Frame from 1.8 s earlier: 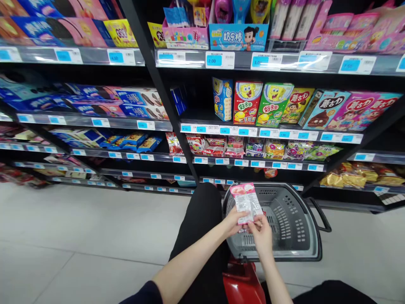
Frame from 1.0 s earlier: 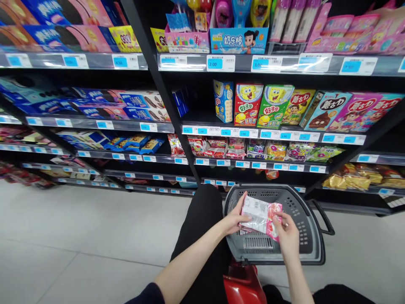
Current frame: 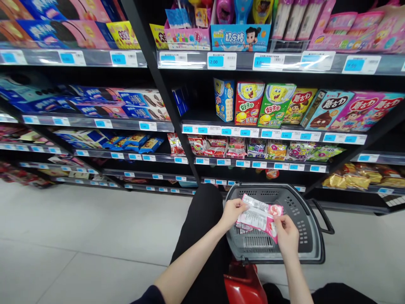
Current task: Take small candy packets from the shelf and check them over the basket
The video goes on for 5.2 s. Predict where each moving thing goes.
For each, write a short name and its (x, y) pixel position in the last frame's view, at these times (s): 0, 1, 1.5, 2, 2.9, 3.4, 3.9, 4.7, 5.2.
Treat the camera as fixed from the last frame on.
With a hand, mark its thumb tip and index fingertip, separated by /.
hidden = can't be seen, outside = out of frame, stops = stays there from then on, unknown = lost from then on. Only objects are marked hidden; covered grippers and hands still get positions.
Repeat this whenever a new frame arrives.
pink candy packet: (259, 216) (259, 216) (259, 223) (251, 214) hidden hidden hidden hidden hidden
pink candy packet: hidden hidden hidden hidden (256, 209) (256, 208) (260, 217) (261, 220) (264, 217)
left hand: (250, 207)/(246, 210) (247, 204)/(243, 213) (247, 217)/(247, 205) (235, 167)/(238, 167) (239, 195)/(238, 196) unknown
right hand: (275, 217)/(276, 224) (273, 220)/(274, 229) (269, 226)/(271, 219) (251, 211)/(251, 211) (268, 217)/(250, 215) (258, 215)/(264, 205) (271, 221)/(275, 207) (271, 221)/(270, 225) (283, 221)/(277, 218)

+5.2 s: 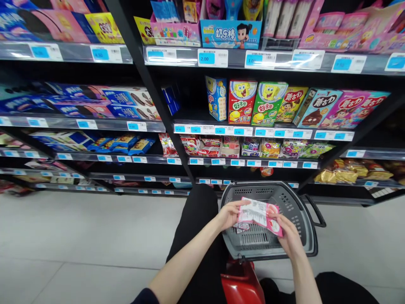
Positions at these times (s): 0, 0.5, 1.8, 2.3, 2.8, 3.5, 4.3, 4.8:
left hand: (242, 214)/(249, 204) (248, 210)/(241, 220) (246, 209)/(247, 208) (243, 209)/(243, 206) (245, 206)/(244, 214) (244, 211)/(245, 207) (242, 206)/(241, 205) (245, 212)/(242, 207)
right hand: (277, 218)/(272, 216) (275, 218)/(277, 228) (267, 217)/(267, 218) (268, 219)/(268, 219) (271, 216)/(270, 221) (273, 218)/(271, 218) (277, 219)/(272, 216) (269, 220)/(268, 217)

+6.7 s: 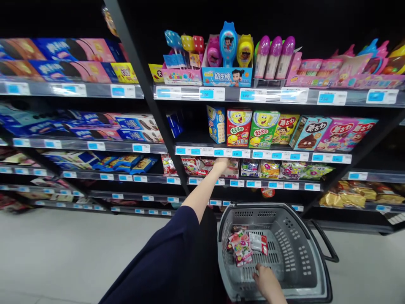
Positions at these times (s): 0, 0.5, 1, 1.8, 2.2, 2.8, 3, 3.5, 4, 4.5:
pink candy packet: hidden (219, 168) (242, 233) (250, 242) (249, 238) (255, 260) (256, 258) (252, 250) (254, 248) (256, 245)
left hand: (227, 159)/(228, 156) (213, 173)/(218, 169) (226, 226)/(227, 227) (242, 238)/(237, 239) (235, 226)/(240, 225) (242, 276)/(251, 259) (245, 261)/(249, 242) (238, 243)/(235, 242) (241, 243)/(241, 234) (244, 249)/(244, 229)
right hand: (256, 274)/(255, 270) (249, 265)/(246, 264) (262, 249)/(263, 228) (265, 245)/(264, 250) (262, 248)/(265, 244) (271, 252)/(273, 240) (268, 251)/(271, 239) (268, 262)/(260, 266) (269, 255)/(266, 253) (268, 253)/(267, 239)

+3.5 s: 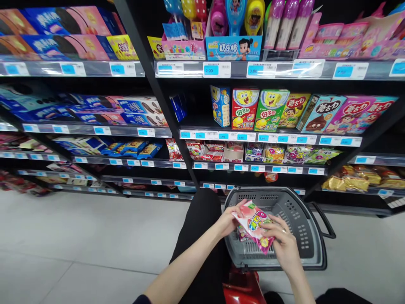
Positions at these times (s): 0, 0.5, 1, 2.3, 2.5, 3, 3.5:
pink candy packet: (256, 225) (258, 223) (259, 221) (257, 216) (260, 218) (261, 217) (258, 223)
left hand: (243, 218)/(240, 217) (246, 219)/(246, 211) (248, 223)/(248, 207) (245, 216)/(248, 214) (246, 211)/(242, 220) (245, 211)/(245, 219) (246, 214)/(244, 211)
right hand: (270, 234)/(263, 237) (272, 229)/(269, 227) (270, 227)/(270, 216) (275, 226)/(272, 221) (272, 223)/(271, 229) (275, 225)/(273, 230) (271, 224)/(274, 216)

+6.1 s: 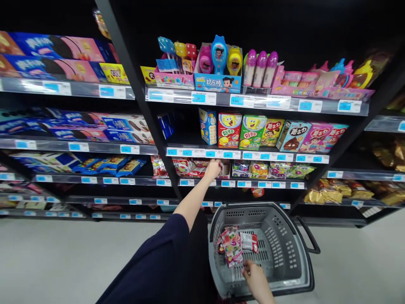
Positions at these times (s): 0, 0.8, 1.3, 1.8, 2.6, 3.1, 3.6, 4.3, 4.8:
pink candy packet: hidden (237, 269) (253, 248) (249, 246) (249, 242) (238, 281) (246, 243) (246, 249) (255, 244)
left hand: (220, 164)/(222, 163) (237, 240)/(238, 239) (243, 251)/(239, 234) (241, 240)/(236, 218) (238, 239)/(240, 227) (240, 275)/(248, 259) (240, 246)/(234, 213) (241, 244)/(239, 237) (238, 241)/(243, 240)
right hand: (245, 268)/(241, 265) (251, 254)/(246, 242) (262, 248)/(266, 242) (259, 252)/(260, 242) (257, 250)/(260, 246) (262, 261)/(261, 244) (263, 251)/(265, 240) (264, 251)/(266, 251) (268, 253)/(268, 251)

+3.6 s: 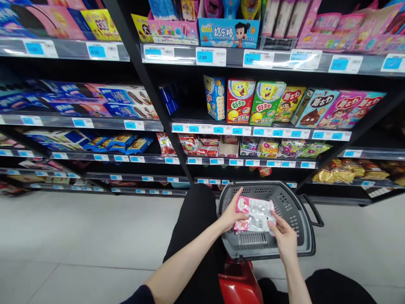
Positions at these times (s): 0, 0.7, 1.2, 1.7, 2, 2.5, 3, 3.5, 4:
pink candy packet: (254, 215) (254, 220) (263, 216) (260, 219) (262, 215) (255, 212) (260, 217) (259, 218) (259, 221)
left hand: (249, 217)/(242, 189) (250, 216)/(248, 210) (247, 213)/(251, 212) (246, 207)/(237, 215) (247, 205)/(247, 210) (251, 219)/(253, 209) (251, 219)/(243, 191) (252, 218)/(253, 205) (249, 211)/(247, 213)
right hand: (271, 222)/(272, 213) (271, 222)/(273, 222) (276, 224)/(275, 222) (273, 221)/(274, 230) (276, 220)/(277, 233) (261, 226)/(259, 223) (272, 222)/(279, 207) (271, 222)/(272, 216) (270, 222)/(273, 225)

